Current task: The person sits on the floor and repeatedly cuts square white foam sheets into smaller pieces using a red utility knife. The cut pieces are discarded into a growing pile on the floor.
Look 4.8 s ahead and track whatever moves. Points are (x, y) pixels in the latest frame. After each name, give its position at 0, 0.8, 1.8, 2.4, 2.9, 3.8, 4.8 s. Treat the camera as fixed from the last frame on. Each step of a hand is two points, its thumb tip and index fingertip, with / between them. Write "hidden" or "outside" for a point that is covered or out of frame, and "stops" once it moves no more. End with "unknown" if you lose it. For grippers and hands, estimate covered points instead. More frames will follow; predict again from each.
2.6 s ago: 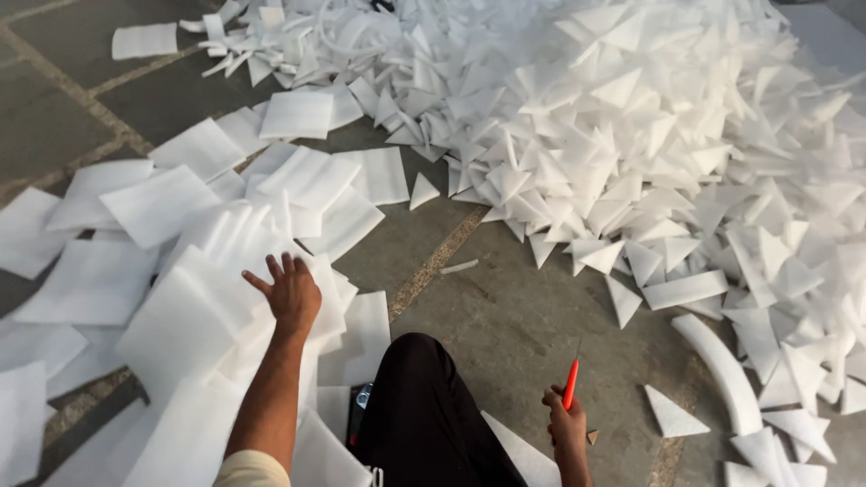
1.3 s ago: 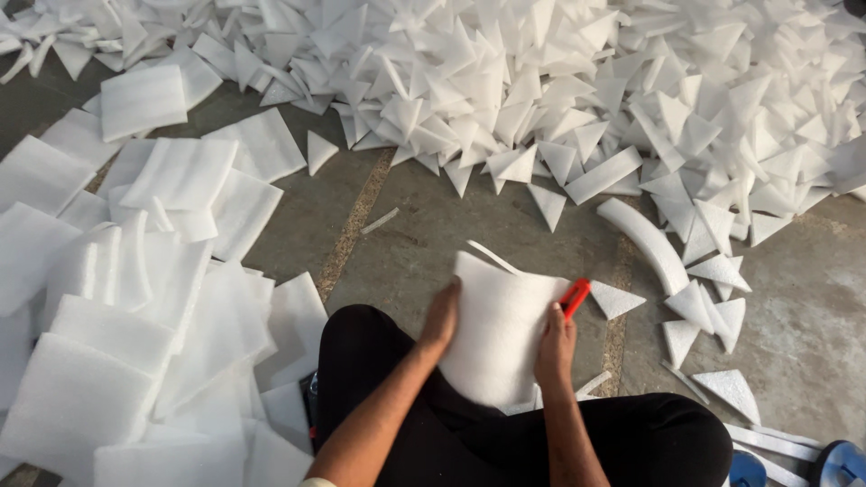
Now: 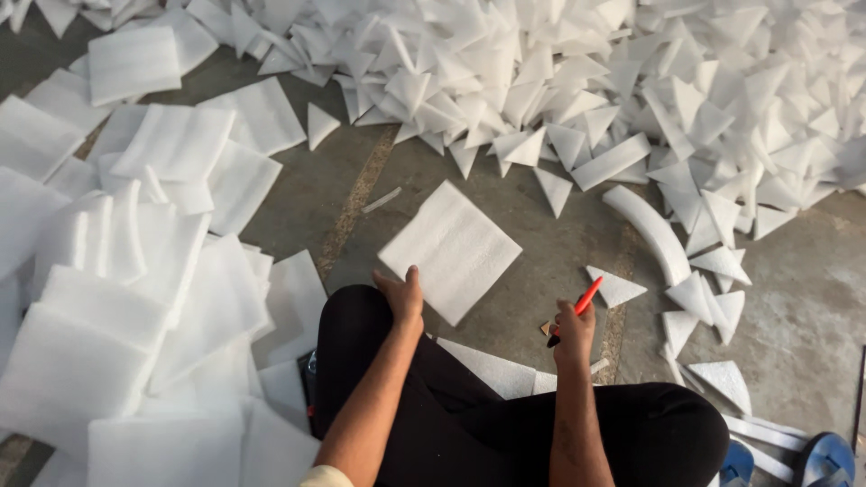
red utility knife: (583, 302) (455, 251) (463, 283) (481, 314) (452, 219) (484, 329) (475, 301)
square white foam sheet: (451, 252) (452, 258) (452, 258) (454, 253) (457, 259) stops
left hand: (414, 265)/(377, 266) (436, 296)/(430, 240) (439, 281)/(433, 241) (451, 298)/(437, 245) (449, 301)/(437, 243) (459, 299)/(441, 259) (457, 295)/(440, 247)
right hand: (561, 300)/(571, 295) (461, 277)/(461, 246) (473, 306)/(466, 279) (491, 339)/(490, 307) (458, 240)/(457, 215) (491, 358)/(490, 324) (483, 323)/(479, 296)

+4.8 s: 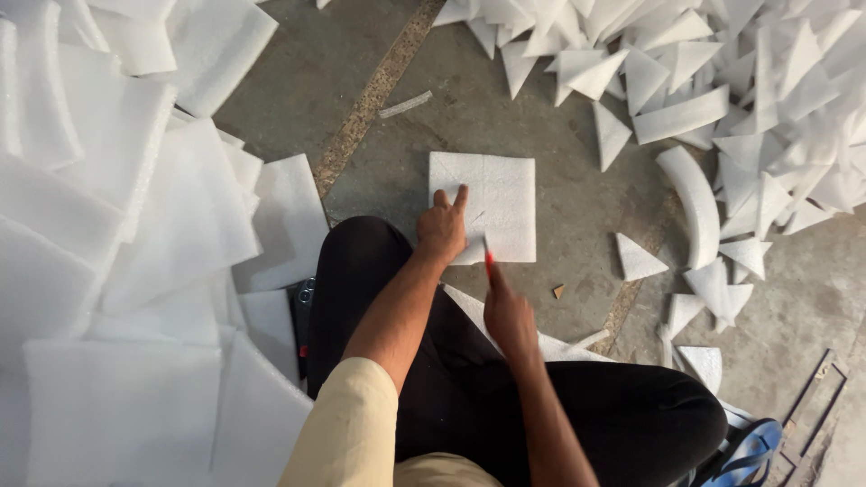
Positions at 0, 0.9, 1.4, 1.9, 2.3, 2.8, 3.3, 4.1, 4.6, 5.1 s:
red utility knife: (490, 261) (488, 194) (485, 196) (528, 270) (542, 249) (520, 245) (514, 252) (496, 254) (536, 257) (577, 260)
square white foam sheet: (482, 207) (480, 205) (481, 205) (485, 217) (483, 245) (506, 239) (479, 251) (470, 280) (498, 214) (500, 263)
left hand: (465, 243)/(459, 183) (467, 235)/(466, 179) (465, 231)/(464, 181) (460, 235)/(474, 201) (457, 231)/(433, 190) (518, 244)/(498, 214) (474, 229)/(471, 211) (464, 301)/(474, 259) (509, 236)/(494, 197) (505, 278)/(502, 248)
right hand: (493, 288)/(495, 257) (488, 222)/(498, 188) (490, 226)/(493, 199) (523, 293)/(529, 287) (524, 262)/(521, 263) (512, 257)/(501, 248) (488, 272)/(488, 270) (479, 291)/(493, 247) (418, 255)/(428, 222) (419, 246)/(423, 234)

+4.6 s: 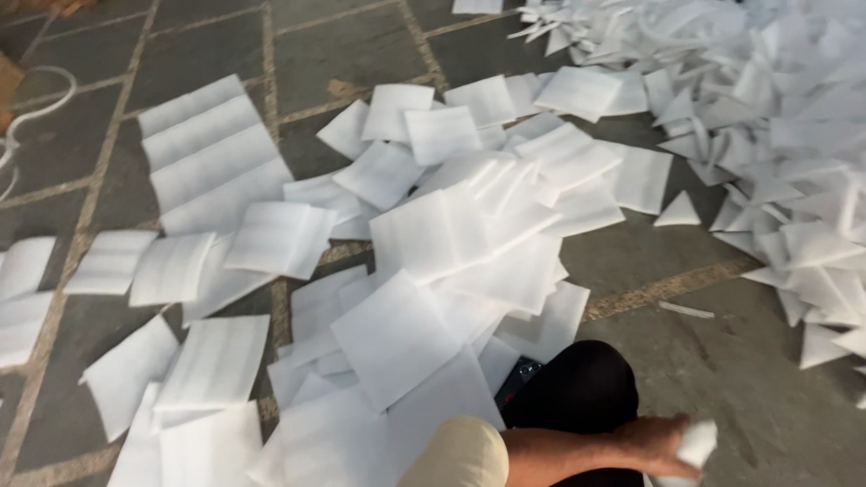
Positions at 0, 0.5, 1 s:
square white foam sheet: (690, 450) outside outside
left hand: (696, 476)/(689, 435) outside outside
right hand: (592, 428)/(612, 411) (595, 423)/(602, 420) outside

